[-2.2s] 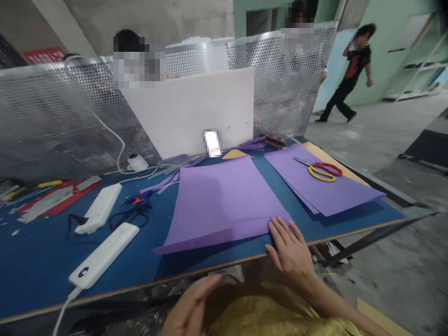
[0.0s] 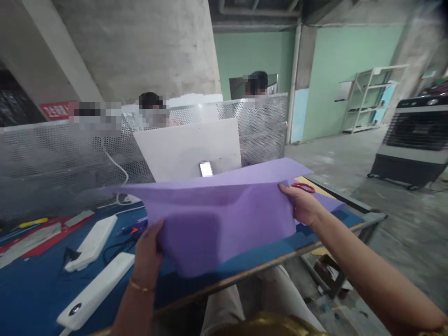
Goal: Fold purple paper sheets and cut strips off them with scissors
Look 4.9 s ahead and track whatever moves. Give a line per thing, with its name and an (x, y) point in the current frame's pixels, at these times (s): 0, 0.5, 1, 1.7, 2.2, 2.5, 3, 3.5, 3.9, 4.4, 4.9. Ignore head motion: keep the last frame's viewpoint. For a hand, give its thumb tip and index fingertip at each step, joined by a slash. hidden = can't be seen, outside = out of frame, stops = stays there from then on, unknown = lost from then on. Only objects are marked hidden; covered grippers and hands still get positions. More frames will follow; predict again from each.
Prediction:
purple paper sheet: (221, 215) (225, 213) (238, 219) (229, 221) (225, 218) (219, 225) (220, 228) (221, 228) (218, 233) stops
scissors with yellow and red handles: (302, 187) (302, 187) (302, 187) (302, 187) (302, 187) (302, 187) (295, 187) (303, 214) (316, 260) (320, 276) (307, 276)
left hand: (167, 232)/(166, 222) (177, 195)/(174, 195) (222, 186)/(216, 173) (179, 289)/(204, 268) (183, 252)/(199, 235) (161, 263)/(172, 239) (180, 297)/(177, 269) (265, 265)/(268, 268) (259, 279)/(255, 280) (267, 274)/(263, 277) (267, 275)/(264, 278)
right hand: (276, 183)/(273, 188) (266, 249)/(268, 253) (214, 263)/(208, 275) (264, 222)/(255, 224) (280, 232)/(280, 233) (286, 223)/(290, 231) (294, 186)/(299, 184) unknown

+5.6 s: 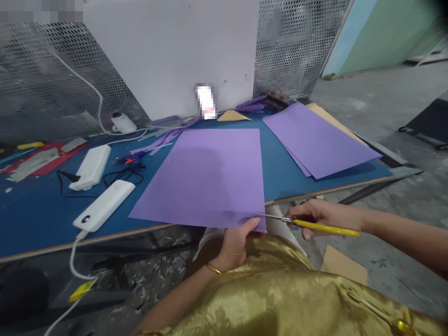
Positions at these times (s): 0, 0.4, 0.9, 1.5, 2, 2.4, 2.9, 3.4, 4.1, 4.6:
scissors with yellow and red handles: (305, 224) (294, 223) (289, 223) (285, 221) (286, 220) (282, 220) (272, 217) (266, 216) stops
left hand: (259, 218)/(256, 220) (261, 219)/(257, 217) (261, 220)/(257, 218) (261, 220)/(258, 220) (255, 218)/(253, 220) (240, 215)/(232, 210) (240, 216)/(233, 207) (242, 215)/(237, 208) (235, 213)/(228, 208) (236, 213)/(232, 212)
right hand: (301, 240)/(295, 234) (288, 240)/(292, 231) (290, 243)/(282, 232) (286, 239)/(278, 232) (284, 238)/(280, 231) (280, 238)/(276, 231) (275, 236)/(276, 230) (266, 232)/(272, 230) (266, 231)/(272, 228) (263, 231)/(267, 227)

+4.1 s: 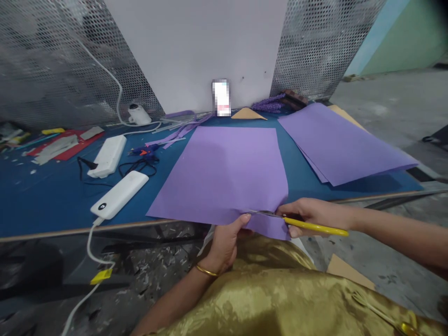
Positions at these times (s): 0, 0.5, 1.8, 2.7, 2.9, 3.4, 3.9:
scissors with yellow and red handles: (294, 221) (289, 222) (280, 220) (275, 219) (272, 219) (268, 217) (267, 216)
long purple paper strip: hidden hidden (259, 231) (254, 230) (251, 229) (250, 237) (249, 245)
left hand: (250, 214)/(241, 209) (252, 215)/(246, 213) (241, 215)/(235, 213) (233, 214)/(224, 209) (235, 215)/(226, 208) (236, 217)/(232, 212) (226, 215)/(222, 214)
right hand: (285, 237)/(289, 234) (281, 237)/(283, 232) (273, 238)/(276, 231) (269, 237)/(274, 231) (266, 236)/(266, 230) (261, 236)/(268, 226) (261, 236)/(266, 226)

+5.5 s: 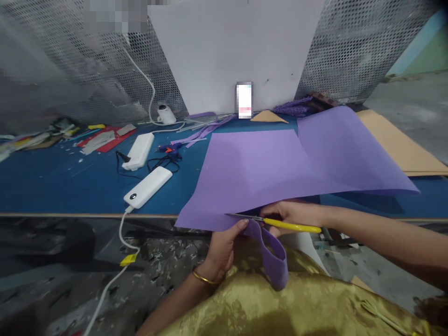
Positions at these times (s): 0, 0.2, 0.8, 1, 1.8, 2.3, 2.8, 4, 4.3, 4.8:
scissors with yellow and red handles: (273, 222) (275, 222) (270, 223) (271, 223) (270, 210) (274, 217) (263, 220) (256, 220) (252, 220) (246, 221)
long purple paper strip: (270, 261) (271, 264) (273, 249) (276, 250) (312, 254) (313, 267) (312, 261) (300, 266) (293, 259) (289, 261)
left hand: (248, 219)/(241, 217) (242, 219)/(236, 214) (230, 219)/(220, 215) (231, 220)/(220, 217) (238, 208)/(231, 207) (241, 214)/(231, 212) (239, 219)/(230, 216) (213, 217)/(208, 219) stops
right hand: (265, 243)/(274, 232) (267, 243)/(274, 232) (265, 238)/(268, 233) (263, 239)/(267, 233) (260, 227)/(262, 225) (266, 240)/(269, 229) (260, 236)/(256, 233) (249, 245)/(253, 232) (245, 241)/(250, 231) (240, 241)/(245, 232)

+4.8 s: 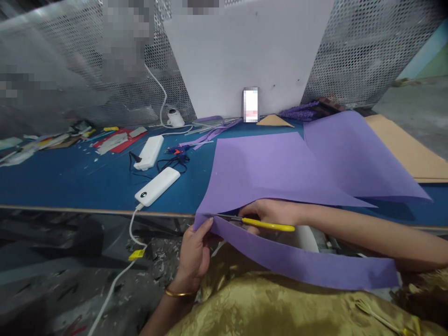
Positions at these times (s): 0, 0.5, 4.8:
purple paper sheet: (262, 170) (263, 170) (306, 117)
scissors with yellow and red handles: (251, 222) (251, 221) (370, 157)
long purple paper strip: (294, 263) (296, 273) (211, 122)
left hand: (217, 218)/(214, 219) (212, 218)/(211, 219) (317, 225)/(314, 185)

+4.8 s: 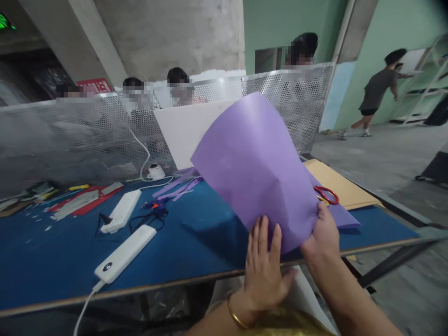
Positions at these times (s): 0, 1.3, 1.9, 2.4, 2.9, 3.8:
purple paper sheet: (259, 173) (251, 214) (248, 209) stops
left hand: (291, 266)/(275, 226) (210, 267)/(224, 256) (212, 242)/(206, 246) (215, 241)/(205, 250) (213, 241)/(204, 252) (206, 246)/(193, 260)

